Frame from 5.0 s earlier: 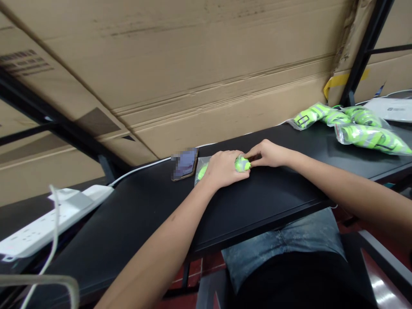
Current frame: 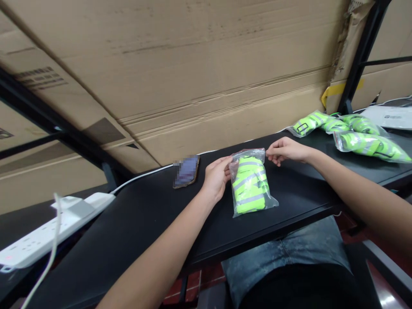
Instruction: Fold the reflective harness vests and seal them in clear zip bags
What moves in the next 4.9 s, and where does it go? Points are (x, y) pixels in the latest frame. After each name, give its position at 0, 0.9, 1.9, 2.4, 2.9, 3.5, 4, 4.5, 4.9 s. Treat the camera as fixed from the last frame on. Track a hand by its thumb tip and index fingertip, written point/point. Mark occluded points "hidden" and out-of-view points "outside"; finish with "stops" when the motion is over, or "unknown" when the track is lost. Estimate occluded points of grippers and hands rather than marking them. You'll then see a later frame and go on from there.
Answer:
neon reflective vest packed in clear zip bag: (250, 183) (256, 178) (258, 189) (264, 191) (263, 190) (261, 193) (257, 191) (255, 197) (252, 192)
left hand: (234, 158)/(234, 158) (232, 159)/(233, 160) (242, 159)/(244, 162) (243, 160)/(244, 165) (247, 158)/(249, 160) (247, 160)/(247, 166) (245, 158)/(245, 162) (249, 161)/(248, 164) (246, 159)/(246, 159)
right hand: (265, 154)/(270, 158) (261, 149)/(268, 152) (253, 153)/(255, 159) (255, 158)/(258, 163) (257, 156)/(259, 160) (248, 162)/(251, 164) (254, 161)/(256, 162) (251, 165)/(252, 165) (253, 162)/(257, 163)

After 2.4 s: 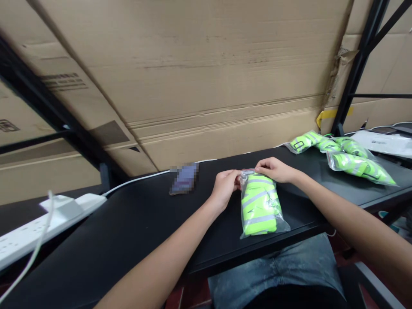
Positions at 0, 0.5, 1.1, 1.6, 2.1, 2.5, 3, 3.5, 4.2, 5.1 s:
neon reflective vest packed in clear zip bag: (261, 204) (260, 203) (259, 207) (255, 203) (252, 210) (249, 204) (249, 205) (251, 204) (245, 207) (249, 201)
left hand: (243, 172)/(244, 177) (246, 171)/(248, 173) (246, 172)/(246, 178) (244, 171)/(245, 175) (248, 174)/(247, 176) (246, 171)/(245, 172) (247, 171)/(246, 170) (249, 171)/(249, 170) (243, 169)/(243, 171) (244, 168)/(246, 168)
right hand: (254, 172)/(256, 176) (256, 169)/(257, 174) (247, 175)/(250, 177) (253, 174)/(254, 175) (250, 178)/(251, 178) (252, 175)/(256, 177) (250, 173)/(252, 175) (248, 175)/(250, 174) (244, 172)/(247, 172) (247, 169)/(254, 170)

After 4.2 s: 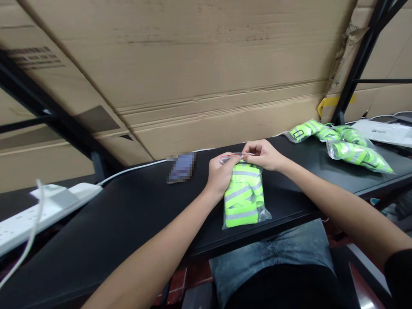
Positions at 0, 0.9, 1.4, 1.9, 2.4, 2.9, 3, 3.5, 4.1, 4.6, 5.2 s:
neon reflective vest packed in clear zip bag: (243, 194) (247, 188) (244, 185) (249, 184) (255, 185) (255, 188) (255, 189) (235, 174) (276, 127) (296, 143) (296, 143)
neon reflective harness vest with black buckle: (328, 134) (328, 134) (328, 134) (328, 134) (328, 134) (328, 134) (328, 134) (328, 134) (328, 134) (326, 134) (329, 125)
clear zip bag: (328, 134) (328, 134) (328, 134) (328, 134) (328, 134) (328, 134) (328, 134) (328, 134) (328, 134) (326, 134) (329, 125)
left hand: (242, 156)/(241, 158) (242, 155)/(244, 156) (241, 153)/(241, 154) (235, 150)/(240, 152) (239, 153)/(242, 154) (240, 154)/(243, 156) (242, 156)/(244, 157) (219, 150)/(217, 150) (231, 155)/(231, 158) (247, 166)/(249, 168) (256, 180)/(258, 180)
right hand: (242, 159)/(245, 159) (245, 157)/(253, 158) (249, 151)/(257, 158) (249, 149)/(256, 155) (249, 152)/(253, 155) (247, 157)/(249, 158) (245, 158)/(248, 158) (240, 158)/(239, 147) (278, 129)/(274, 111) (323, 134)/(324, 129) (332, 116)/(340, 112)

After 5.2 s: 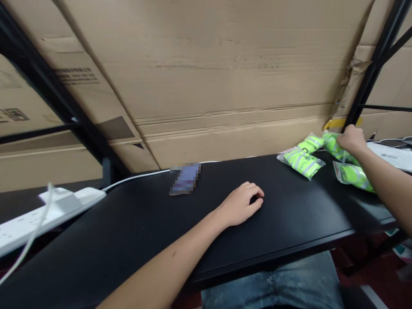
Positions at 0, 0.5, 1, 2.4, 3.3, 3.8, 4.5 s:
neon reflective vest packed in clear zip bag: (303, 163) (303, 163) (299, 159) (336, 154) stops
neon reflective harness vest with black buckle: (337, 146) (278, 147) (250, 190) (253, 190) (251, 175) stops
clear zip bag: (337, 146) (278, 147) (251, 192) (256, 191) (251, 175) stops
left hand: (262, 200)/(264, 200) (247, 168)/(250, 168) (244, 177)/(236, 169) (264, 219)/(263, 178) (249, 187)/(236, 195) (251, 182)/(254, 187) (250, 183)/(250, 191)
right hand: (340, 138)/(348, 134) (292, 141)/(291, 139) (298, 170)/(303, 151) (289, 173)/(287, 168) (255, 190)/(258, 189) (255, 181)/(261, 186) (258, 185)/(261, 188)

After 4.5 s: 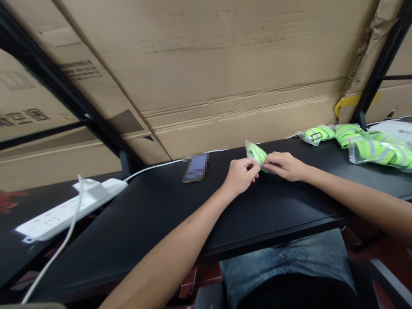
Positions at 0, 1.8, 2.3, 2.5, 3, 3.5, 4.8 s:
neon reflective harness vest with black buckle: (257, 154) (266, 168) (268, 168) (266, 168) (256, 153) (257, 160) (271, 158)
clear zip bag: (257, 154) (257, 171) (250, 179) (245, 180) (242, 161) (253, 167) (248, 163)
left hand: (257, 167)/(257, 175) (261, 181)/(255, 167) (260, 181)/(260, 163) (259, 179)/(260, 163) (252, 164)/(248, 155) (251, 169)/(249, 159) (238, 164)/(241, 160)

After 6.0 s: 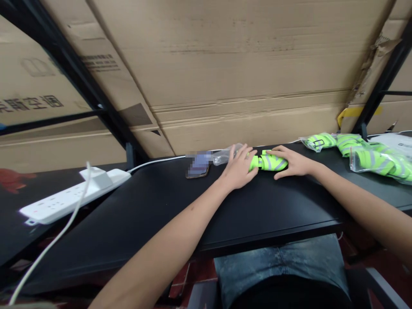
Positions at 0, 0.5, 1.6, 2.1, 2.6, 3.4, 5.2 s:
neon reflective harness vest with black buckle: (267, 162) (266, 163) (261, 165) (262, 168) (264, 169) (267, 178) (259, 195)
left hand: (256, 167)/(257, 153) (252, 170)/(256, 157) (255, 174)/(257, 160) (259, 169)/(256, 170) (258, 179)/(250, 171) (269, 195)/(264, 174) unknown
right hand: (275, 171)/(266, 152) (276, 169)/(272, 157) (272, 162)/(276, 157) (273, 168)/(271, 162) (276, 172)/(275, 162) (285, 190)/(276, 180) (271, 159)/(267, 162)

